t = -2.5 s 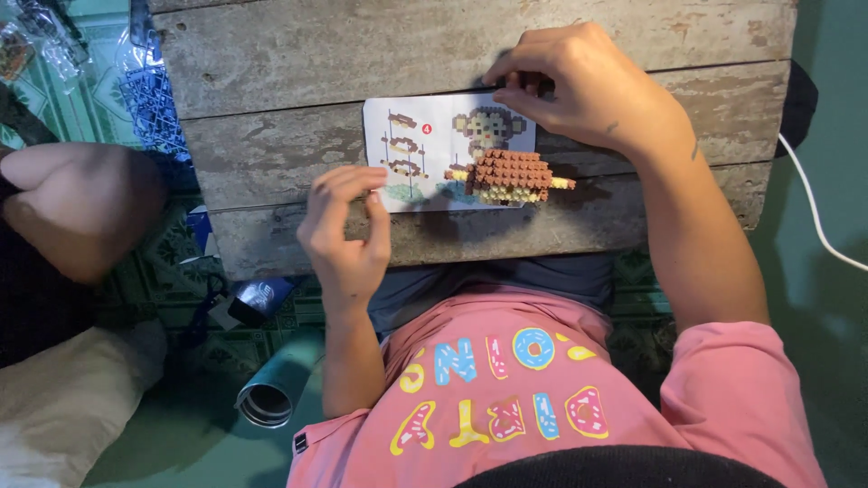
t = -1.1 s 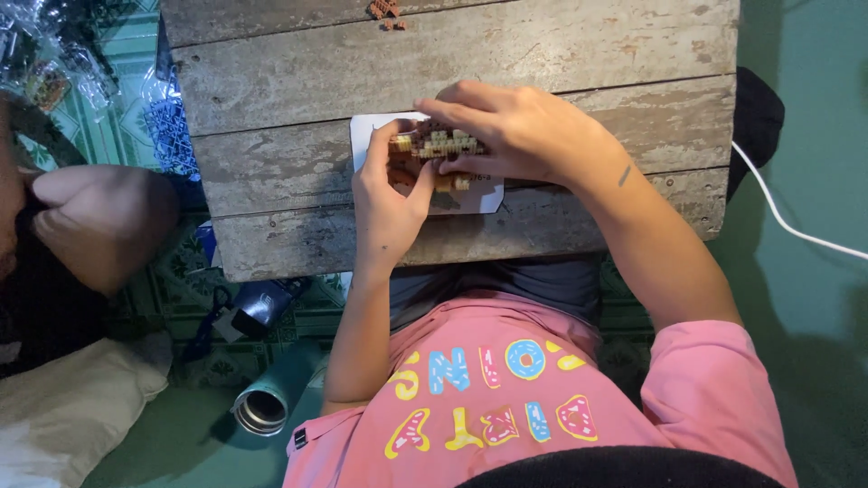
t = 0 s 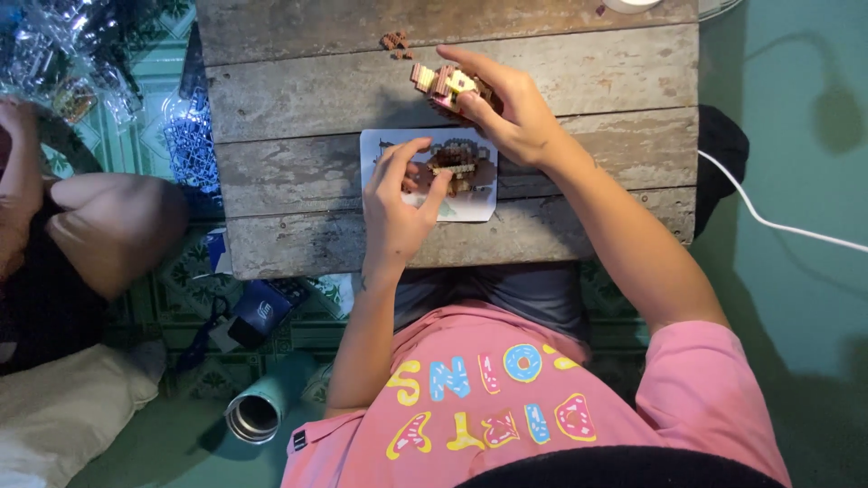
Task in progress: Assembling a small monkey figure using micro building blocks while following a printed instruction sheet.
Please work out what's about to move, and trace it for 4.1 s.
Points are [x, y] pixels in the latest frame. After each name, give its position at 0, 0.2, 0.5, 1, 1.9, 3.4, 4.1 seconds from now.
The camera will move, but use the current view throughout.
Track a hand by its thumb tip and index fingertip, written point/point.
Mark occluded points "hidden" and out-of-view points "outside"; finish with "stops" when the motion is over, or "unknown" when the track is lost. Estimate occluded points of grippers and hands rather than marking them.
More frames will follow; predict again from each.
brown and yellow block monkey head: [454, 92] [457, 85] [459, 84] [457, 93] [455, 19] [434, 31] [419, 32]
brown and yellow block monkey body: [453, 169] [453, 169] [455, 170] [458, 188] [474, 192] stops
printed instruction sheet: [430, 175] [430, 175] [430, 175] [442, 185] [461, 184] stops
left hand: [445, 173]/[430, 145] [436, 166]/[426, 147] [462, 184]/[440, 155] [464, 204]/[454, 168] [456, 41]/outside [439, 44]/[425, 16] [448, 52]/[408, 6]
right hand: [461, 94]/[441, 51] [466, 87]/[442, 46] [458, 90]/[441, 50] [454, 95]/[440, 70] [446, 26]/outside [442, 45]/[458, 17] [452, 39]/[453, 41]

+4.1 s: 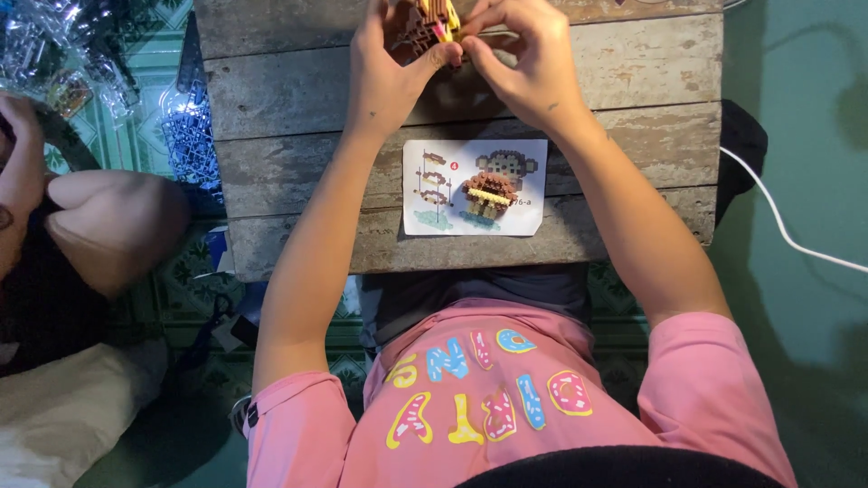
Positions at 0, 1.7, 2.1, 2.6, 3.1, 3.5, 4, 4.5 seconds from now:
brown and yellow block monkey head: [430, 27] [446, 34] [463, 41] [468, 41] [473, 39] [492, 18] [475, 27] [482, 26]
left hand: [462, 49]/outside [433, 25]/[426, 2] [453, 39]/[452, 14] [463, 43]/[462, 25] [465, 39]/[466, 22] [464, 138]/[483, 66] [479, 189]/[481, 105] [485, 40]/outside

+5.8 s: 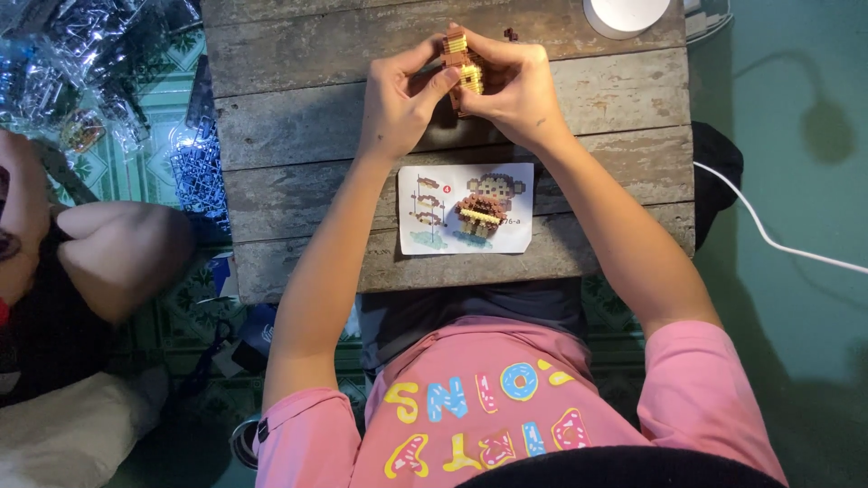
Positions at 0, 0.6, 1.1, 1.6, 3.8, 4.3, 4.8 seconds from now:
brown and yellow block monkey head: [462, 70] [466, 71] [465, 68] [464, 66] [444, 67] [436, 61] [446, 56]
brown and yellow block jaw section: hidden hidden hidden hidden [498, 49] [517, 50] [536, 51]
left hand: [460, 68]/[461, 36] [463, 70]/[461, 34] [463, 65]/[460, 32] [461, 75]/[456, 82] [441, 54]/[443, 27] [420, 61]/[429, 17] [438, 58]/[427, 13]
right hand: [452, 90]/[447, 30] [456, 94]/[449, 32] [460, 86]/[450, 24] [459, 89]/[453, 32] [489, 41]/[506, 19] unknown

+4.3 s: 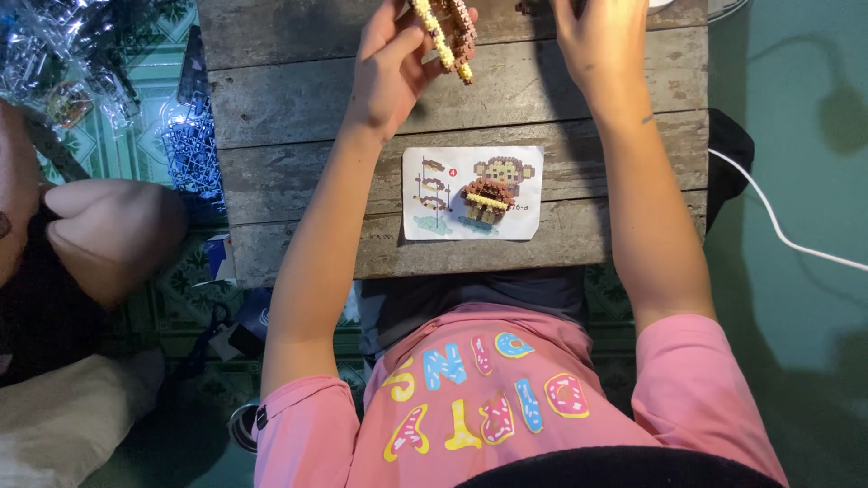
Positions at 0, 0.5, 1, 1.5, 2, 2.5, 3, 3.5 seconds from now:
brown and yellow block monkey head: [445, 33] [456, 27] [461, 28] [413, 27] [330, 16] [317, 41] stops
brown and yellow block jaw section: [532, 22] [553, 23] [574, 24] stops
thin brown and yellow block layer: hidden hidden hidden [496, 26] [472, 36] [460, 47] [459, 51] [451, 50]
left hand: [427, 33]/outside [446, 30]/outside [468, 42]/outside [420, 15]/[419, 2] [316, 6]/[317, 8] [442, 18]/[443, 23] [455, 27]/[462, 30] [448, 24]/[454, 47]

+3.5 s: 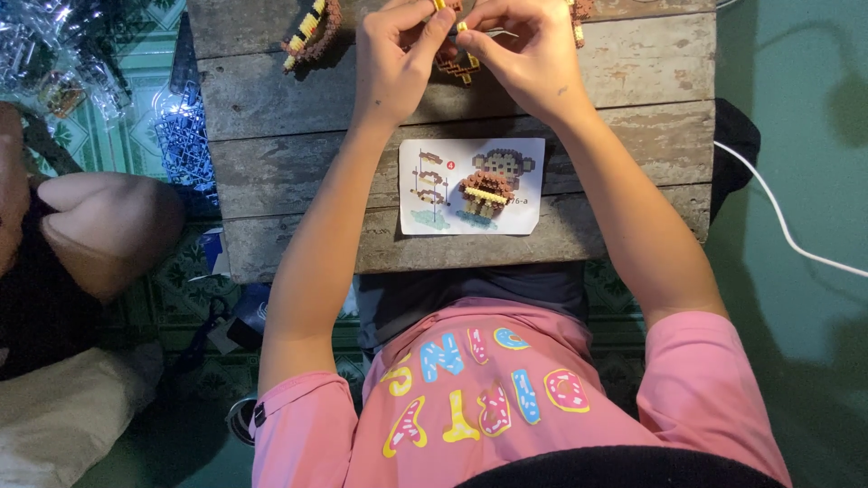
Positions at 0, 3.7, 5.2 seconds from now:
thin brown and yellow block layer: [453, 41] [449, 15] [446, 10]
left hand: [451, 13]/[456, 38] [463, 24]/[457, 12] [454, 19]/[451, 3]

